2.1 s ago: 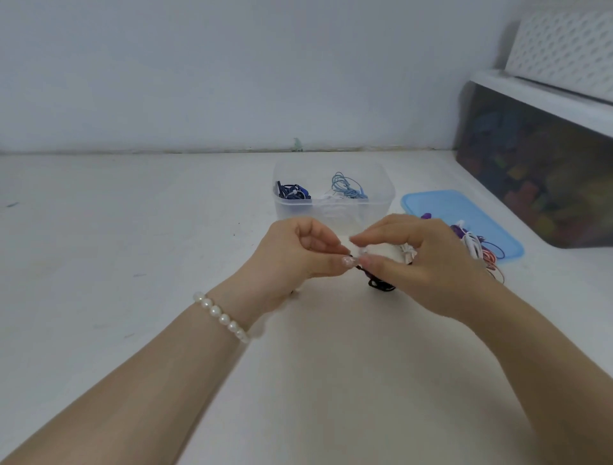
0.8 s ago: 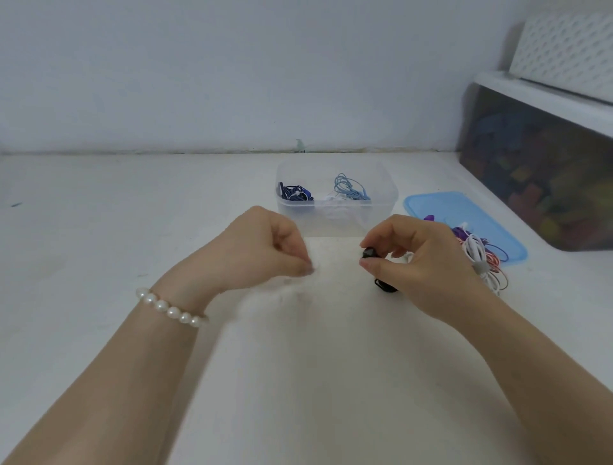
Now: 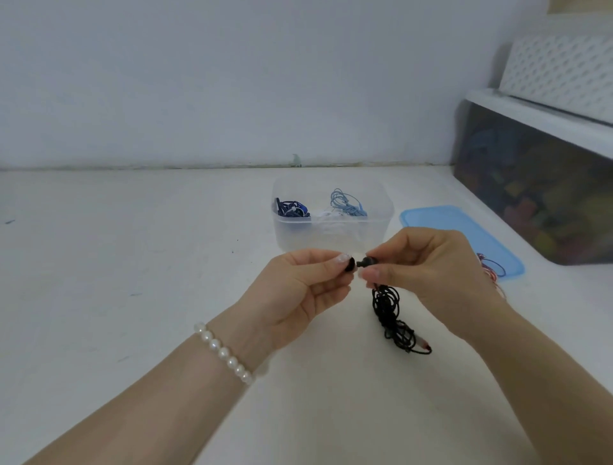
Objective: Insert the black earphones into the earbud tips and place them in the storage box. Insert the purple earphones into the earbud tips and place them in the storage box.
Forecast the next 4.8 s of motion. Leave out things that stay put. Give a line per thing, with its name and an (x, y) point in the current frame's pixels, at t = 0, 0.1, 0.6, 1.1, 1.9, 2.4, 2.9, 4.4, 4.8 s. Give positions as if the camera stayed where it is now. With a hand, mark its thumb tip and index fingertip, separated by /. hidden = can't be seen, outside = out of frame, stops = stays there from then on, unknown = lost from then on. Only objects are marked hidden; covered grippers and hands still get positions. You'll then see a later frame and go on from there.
black earphones: (394, 318) (394, 319) (392, 316) (396, 317) (393, 315) (374, 326) (382, 328) (357, 156) (333, 203)
black earbud tip: (351, 265) (352, 265) (356, 269) (360, 271) (365, 264) (360, 261) (363, 265) hidden hidden
left hand: (350, 266)/(354, 264) (350, 268)/(356, 268) (354, 266)/(353, 264) (356, 275)/(357, 267) (357, 266)/(368, 254) (352, 263)/(358, 253) (354, 270)/(363, 266) (312, 250)/(313, 248) (314, 254)/(318, 253)
right hand: (359, 278)/(368, 264) (359, 283)/(369, 267) (353, 282)/(366, 271) (353, 282)/(367, 275) (353, 270)/(377, 273) (365, 277)/(371, 269) (355, 279)/(364, 274) (362, 180)/(365, 154) (343, 179)/(344, 164)

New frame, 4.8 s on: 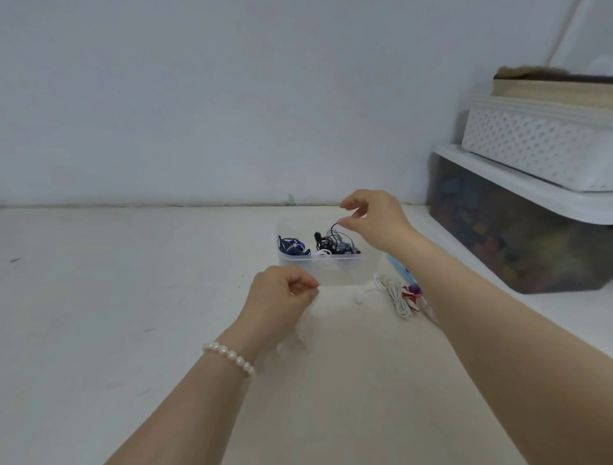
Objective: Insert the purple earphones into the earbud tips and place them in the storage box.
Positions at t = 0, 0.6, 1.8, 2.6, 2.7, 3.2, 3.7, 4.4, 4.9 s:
purple earphones: (414, 289) (439, 285) (436, 250) (418, 245) (415, 242) (413, 229) (385, 266) (367, 317) (371, 311)
white earphones: (459, 309) (459, 309) (431, 291) (423, 304) (420, 304) (404, 322) stops
left hand: (316, 288)/(320, 287) (330, 306)/(335, 306) (327, 299)/(331, 303) (294, 323)/(297, 307) (296, 325)/(297, 310) (293, 326)/(306, 317) (290, 317)/(296, 313) (304, 281)/(311, 275) (336, 284)/(347, 271)
right hand: (339, 221)/(339, 209) (421, 270)/(430, 271) (394, 223)/(414, 229) (422, 237)/(402, 217) (413, 242)/(402, 217) (408, 211)/(403, 202) (376, 241)/(377, 237) (353, 297)/(371, 287) (356, 273)/(378, 269)

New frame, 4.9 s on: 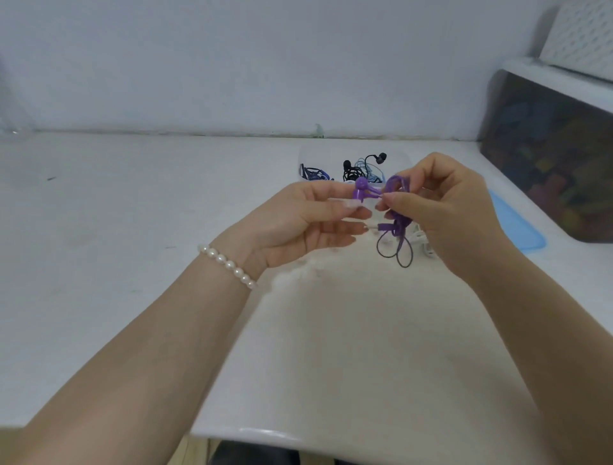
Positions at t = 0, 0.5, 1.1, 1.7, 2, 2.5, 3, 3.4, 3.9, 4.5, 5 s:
purple earphones: (396, 209) (398, 238) (409, 243) stops
clear earbud tip: hidden hidden hidden hidden (318, 229) (375, 221) (374, 219) (374, 216) (375, 216) (380, 210) (382, 211)
left hand: (359, 208)/(373, 195) (360, 208)/(369, 206) (350, 197)/(359, 204) (311, 218)/(311, 218) (324, 226)/(320, 219) (369, 228)/(374, 216) (371, 222)/(379, 220) (371, 220)/(380, 218) (372, 223)/(385, 216) (373, 219)/(390, 213) (374, 221)/(393, 215)
right hand: (383, 198)/(411, 191) (361, 214)/(356, 196) (375, 214)/(369, 206) (396, 206)/(385, 211) (395, 209)/(385, 211) (388, 211)/(389, 212) (381, 211)/(385, 213) (381, 208)/(386, 210) (384, 208)/(382, 210) (386, 202)/(386, 205) (384, 205)/(388, 206)

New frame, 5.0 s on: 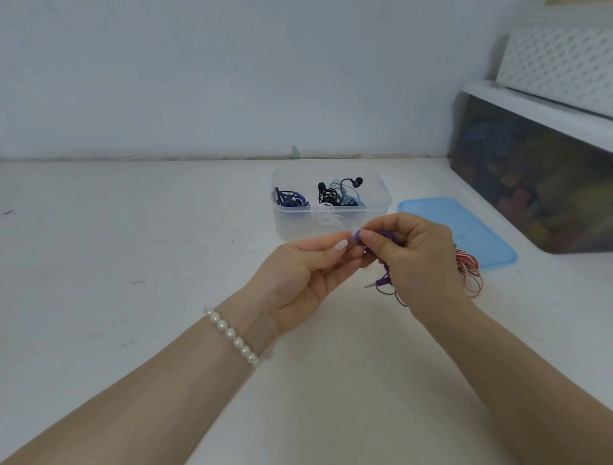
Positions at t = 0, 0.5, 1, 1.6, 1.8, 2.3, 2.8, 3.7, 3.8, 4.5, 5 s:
purple earphones: (386, 268) (385, 268) (378, 238) (379, 266) (380, 266) (378, 265) (382, 265) (385, 274) (384, 273) (381, 269) (376, 288)
clear earbud tip: (354, 237) (354, 236) (354, 233) (347, 231) (348, 230) (355, 227) (355, 232) (353, 235) (353, 234) (363, 225) hidden
left hand: (347, 247)/(366, 240) (346, 250)/(363, 237) (348, 250)/(365, 236) (343, 239)/(350, 229) (345, 236)/(356, 229) (352, 241)/(366, 228) (349, 247)/(365, 233) (350, 237)/(352, 237) (352, 238)/(349, 238) (349, 231)/(364, 236) (349, 254)/(351, 247)
right hand: (356, 230)/(359, 232) (358, 231)/(360, 233) (362, 228)/(358, 230) (355, 228)/(355, 225) (354, 227)/(354, 225) (358, 223)/(358, 220) (358, 227)/(360, 226) (359, 239)/(348, 239) (358, 239)/(347, 239) (366, 231)/(355, 227) (358, 254)/(361, 247)

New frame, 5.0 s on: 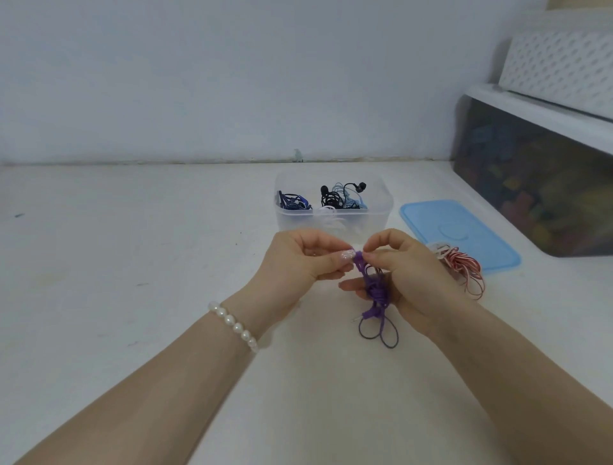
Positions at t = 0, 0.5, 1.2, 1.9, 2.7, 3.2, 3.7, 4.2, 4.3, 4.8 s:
purple earphones: (377, 290) (379, 288) (386, 291) (379, 281) (378, 288) (377, 288) (375, 288) (372, 284) (372, 283) (377, 278)
clear earbud tip: hidden hidden (307, 304) (346, 242) (345, 247) (349, 246) (352, 243) (355, 236) stops
left hand: (351, 257)/(352, 250) (326, 246)/(329, 242) (310, 313)/(321, 296) (339, 248)/(349, 240) (344, 250)/(348, 241) (346, 250)/(350, 240) (346, 251)/(353, 239) (349, 249)/(358, 233) (349, 247)/(356, 231) (345, 244)/(342, 225)
right hand: (359, 257)/(362, 250) (351, 246)/(351, 246) (358, 249)/(356, 256) (363, 240)/(355, 240) (353, 242)/(354, 242) (356, 239)/(355, 243) (355, 238)/(356, 242) (355, 237)/(354, 234) (355, 237)/(352, 233) (354, 238)/(354, 238)

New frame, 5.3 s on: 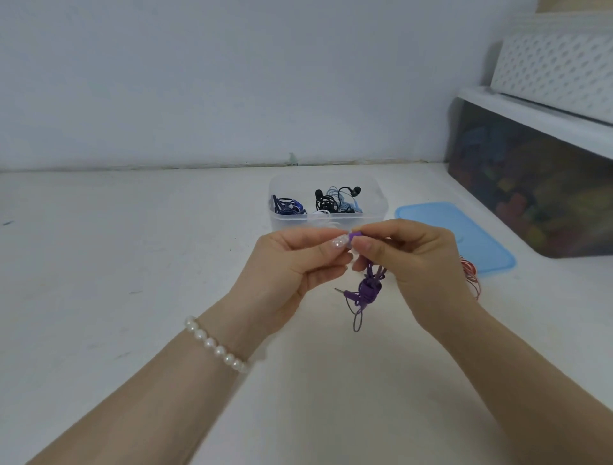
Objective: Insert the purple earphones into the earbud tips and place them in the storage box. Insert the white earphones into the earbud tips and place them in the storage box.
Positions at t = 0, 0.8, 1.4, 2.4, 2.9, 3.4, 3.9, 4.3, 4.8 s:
purple earphones: (369, 285) (355, 288) (377, 314) (363, 301) (327, 279) (314, 163) (321, 206) stops
clear earbud tip: (350, 237) (348, 238) (348, 253) (348, 249) (333, 227) hidden hidden hidden hidden
white earphones: hidden hidden hidden hidden hidden (399, 262) (399, 262) (399, 262) (413, 248)
left hand: (345, 246)/(354, 236) (340, 239)/(354, 243) (361, 267)/(357, 244) (347, 258)/(353, 235) (332, 233)/(333, 220) (303, 225)/(311, 225) (313, 239)/(316, 239) (325, 259)/(325, 250) (320, 247)/(322, 241)
right hand: (355, 242)/(352, 230) (354, 239)/(349, 233) (354, 259)/(347, 269) (348, 250)/(348, 260) (339, 264)/(342, 234) (333, 161)/(338, 151) (322, 188)/(332, 184) (400, 196)/(402, 194) (402, 246)/(409, 239)

